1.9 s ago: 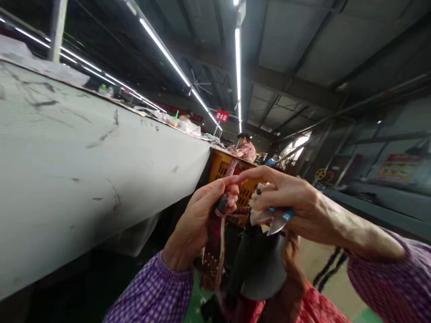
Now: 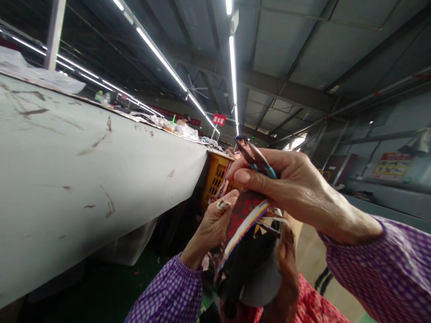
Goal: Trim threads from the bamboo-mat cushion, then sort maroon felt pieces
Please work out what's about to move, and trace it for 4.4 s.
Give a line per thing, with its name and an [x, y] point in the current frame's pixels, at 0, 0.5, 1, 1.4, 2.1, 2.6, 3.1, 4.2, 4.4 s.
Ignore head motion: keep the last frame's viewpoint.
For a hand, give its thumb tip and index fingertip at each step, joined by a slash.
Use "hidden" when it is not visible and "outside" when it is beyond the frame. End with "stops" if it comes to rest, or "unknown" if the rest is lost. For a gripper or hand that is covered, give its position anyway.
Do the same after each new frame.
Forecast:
blue thread snips: [258, 161] [282, 178] [259, 188] [248, 197] [247, 204] [254, 195] [245, 202] [370, 210] [292, 190]
maroon and white fabric strip: [242, 220] [248, 239] [244, 212] [247, 209] [239, 214] [238, 205] hidden [308, 222] [296, 234]
left hand: [242, 202]/[245, 216] [243, 210]/[246, 217] [235, 206]/[242, 199] [241, 204]/[241, 206] [238, 204]/[238, 214] [236, 204]/[238, 208] [238, 202]/[239, 208] [232, 199]/[238, 218] [257, 211]/[248, 209]
right hand: [229, 178]/[225, 183] [243, 190]/[224, 211] [247, 192]/[238, 190] [250, 202]/[245, 205] [252, 201]/[250, 206] [244, 198]/[242, 198] [244, 199]/[243, 201] [325, 219]/[334, 237] [237, 211]/[250, 227]

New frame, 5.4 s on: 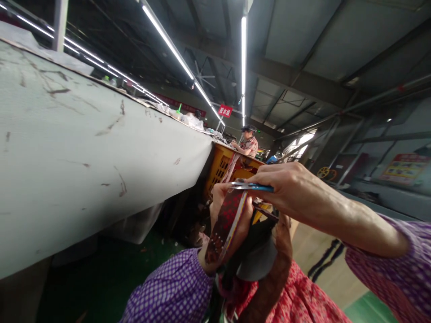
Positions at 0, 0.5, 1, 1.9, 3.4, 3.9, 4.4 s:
blue thread snips: [251, 187] [249, 193] [258, 188] [253, 182] hidden hidden [332, 316]
maroon and white fabric strip: [227, 222] [222, 218] [220, 214] [243, 196] hidden hidden hidden
brown bamboo-mat cushion: [281, 260] [281, 260] [281, 260] [281, 260] [281, 260] [281, 260] [277, 207]
right hand: [249, 190]/[249, 197] [251, 192]/[250, 199] [251, 199]/[250, 200] [243, 193]/[240, 195] [328, 248]/[326, 257] [346, 304]/[334, 314] [319, 309]/[306, 311]

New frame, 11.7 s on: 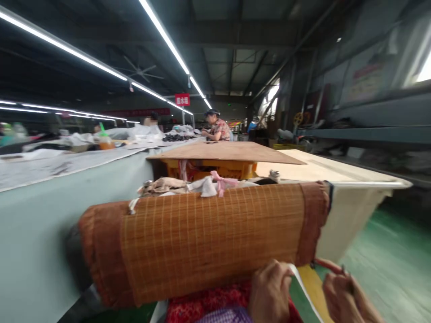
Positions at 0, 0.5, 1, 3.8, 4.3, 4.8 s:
blue thread snips: hidden [297, 269] [312, 266] hidden hidden [338, 316]
maroon and white fabric strip: [303, 287] [281, 250] [281, 255] hidden hidden hidden
brown bamboo-mat cushion: [212, 238] [212, 238] [212, 238] [212, 238] [212, 238] [194, 227]
left hand: [287, 277]/[295, 274] [278, 244]/[271, 241] [273, 236]/[268, 236] [292, 197]/[278, 187] [293, 198]/[277, 188] [302, 201]/[287, 191]

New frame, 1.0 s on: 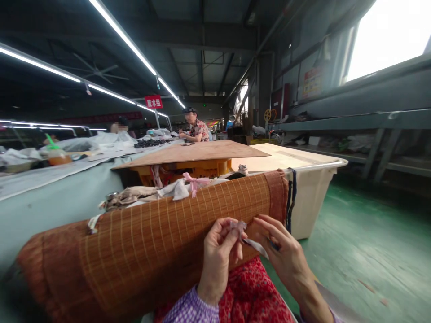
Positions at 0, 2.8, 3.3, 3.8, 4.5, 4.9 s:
blue thread snips: [273, 242] hidden hidden [295, 278] [283, 192] [274, 196]
maroon and white fabric strip: [248, 240] hidden hidden hidden [314, 239] [304, 239]
brown bamboo-mat cushion: [165, 247] [165, 247] [165, 247] [178, 237] [177, 239] [170, 240]
left hand: [238, 225]/[237, 226] [255, 187]/[244, 180] [256, 187]/[244, 181] [262, 189]/[251, 182] [259, 188]/[248, 182] [259, 181]/[248, 182]

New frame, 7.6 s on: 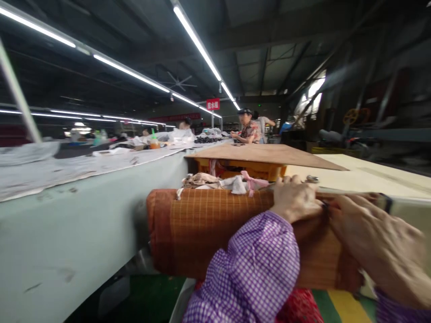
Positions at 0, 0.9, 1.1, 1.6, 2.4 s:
maroon and white fabric strip: hidden [355, 278] [378, 306] [362, 297] [380, 289]
brown bamboo-mat cushion: [256, 233] [210, 226] stops
left hand: [321, 201]/[313, 193] [310, 197]/[312, 193] [312, 197]/[312, 194] [311, 197]/[312, 193] [318, 196]/[308, 191]
right hand: [324, 206]/[330, 216] [325, 203]/[326, 206] [328, 203]/[323, 205] [327, 205]/[324, 206] [360, 220]/[348, 218]

